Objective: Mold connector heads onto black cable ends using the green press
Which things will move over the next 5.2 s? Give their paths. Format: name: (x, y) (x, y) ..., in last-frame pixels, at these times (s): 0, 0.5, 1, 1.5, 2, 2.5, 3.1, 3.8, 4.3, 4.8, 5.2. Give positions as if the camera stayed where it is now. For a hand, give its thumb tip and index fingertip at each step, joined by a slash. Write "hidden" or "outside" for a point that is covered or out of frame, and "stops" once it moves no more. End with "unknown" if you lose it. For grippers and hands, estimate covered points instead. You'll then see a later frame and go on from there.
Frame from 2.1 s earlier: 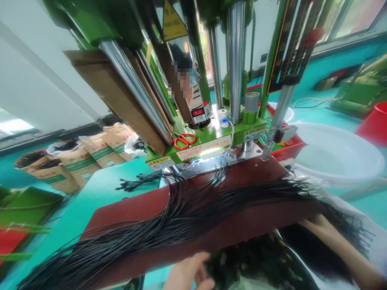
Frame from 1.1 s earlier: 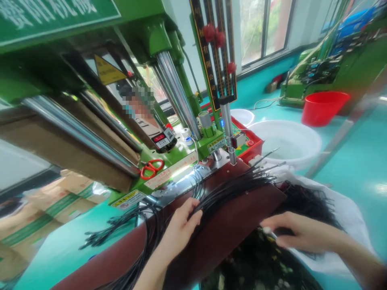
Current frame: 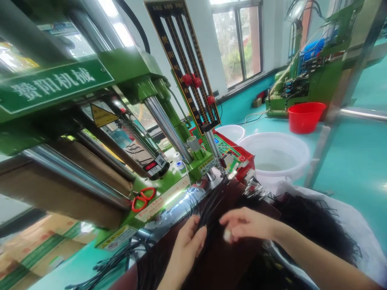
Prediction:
bunch of black cables with metal plugs: (210, 209) (239, 204) (247, 203) (245, 191) (251, 189) (264, 202) (257, 232) (206, 234) (221, 229) (229, 226) (230, 227)
metal connector fixture bar: hidden hidden hidden hidden hidden hidden hidden (206, 205) (229, 198) stops
left hand: (206, 224)/(204, 227) (241, 212)/(240, 205) (253, 211)/(242, 215) (246, 194)/(243, 205) (248, 184)/(251, 192) (270, 198)/(274, 209) (254, 211)/(263, 222) (206, 223)/(215, 225) (227, 222)/(232, 230) (236, 221)/(240, 231) (236, 222)/(240, 231)
right hand: (233, 233)/(223, 225) (241, 193)/(234, 189) (260, 173)/(249, 179) (258, 179)/(249, 182) (256, 179)/(253, 178) (260, 189)/(246, 185) (241, 221)/(225, 212) (215, 203)/(211, 205) (234, 213)/(234, 215) (238, 209)/(233, 206) (237, 213)/(232, 207)

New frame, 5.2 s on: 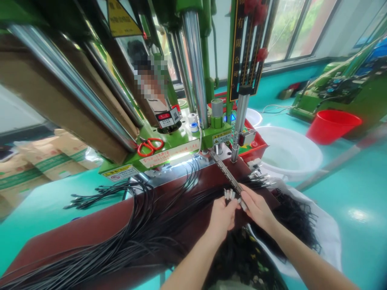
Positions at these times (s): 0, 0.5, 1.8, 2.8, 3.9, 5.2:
bunch of black cables with metal plugs: (230, 200) (228, 197) (224, 199) (218, 207) (215, 214) (215, 217)
metal connector fixture bar: (230, 177) (230, 178) (226, 183) (224, 189) (221, 192) (222, 195)
left hand: (239, 198)/(238, 207) (235, 193)/(231, 199) (230, 192)/(227, 204) (219, 190)/(216, 200) (213, 188)/(207, 205) (206, 194)/(205, 209)
right hand: (241, 191)/(235, 184) (241, 188)/(234, 183) (238, 192)/(231, 186) (236, 195)/(228, 189) (235, 196)/(227, 192) (236, 199)/(227, 193)

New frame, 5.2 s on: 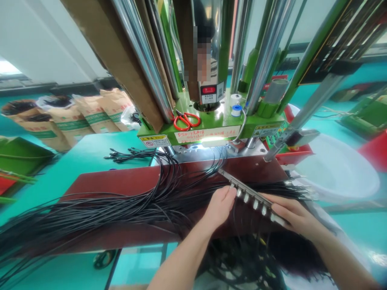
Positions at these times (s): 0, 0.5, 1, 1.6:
bunch of black cables with metal plugs: (241, 214) (241, 215) (246, 223) (245, 201)
metal connector fixture bar: (251, 194) (251, 195) (249, 197) (246, 179)
left hand: (235, 188)/(230, 202) (235, 188)/(229, 201) (234, 189)/(228, 202) (233, 209)/(230, 205)
right hand: (271, 204)/(256, 194) (271, 203)/(256, 195) (270, 209)/(255, 197) (269, 186)/(260, 182)

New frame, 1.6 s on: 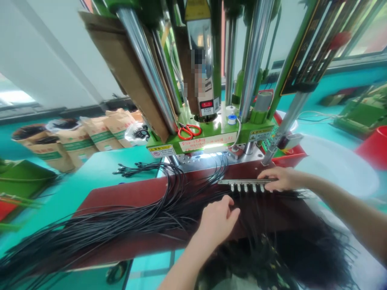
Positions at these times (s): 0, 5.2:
bunch of black cables with metal plugs: (248, 203) (235, 196)
metal connector fixture bar: (247, 182) (234, 179)
bunch of black cables with molded heads: (216, 175) (147, 167)
left hand: (237, 209)/(234, 207) (144, 156)/(148, 164)
right hand: (267, 186)/(260, 184) (249, 165)/(246, 163)

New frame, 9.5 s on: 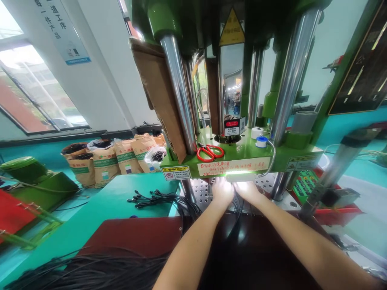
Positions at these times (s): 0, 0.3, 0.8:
right hand: (234, 180)/(234, 180) (233, 179)/(230, 181) (228, 175)/(229, 174)

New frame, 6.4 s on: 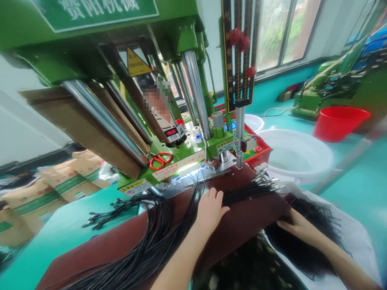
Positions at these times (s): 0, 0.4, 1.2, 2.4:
bunch of black cables with metal plugs: hidden (235, 185) (245, 193) (262, 181)
left hand: (227, 208)/(223, 196) (218, 192)/(219, 192) (230, 204)/(228, 206) (258, 185)/(255, 191)

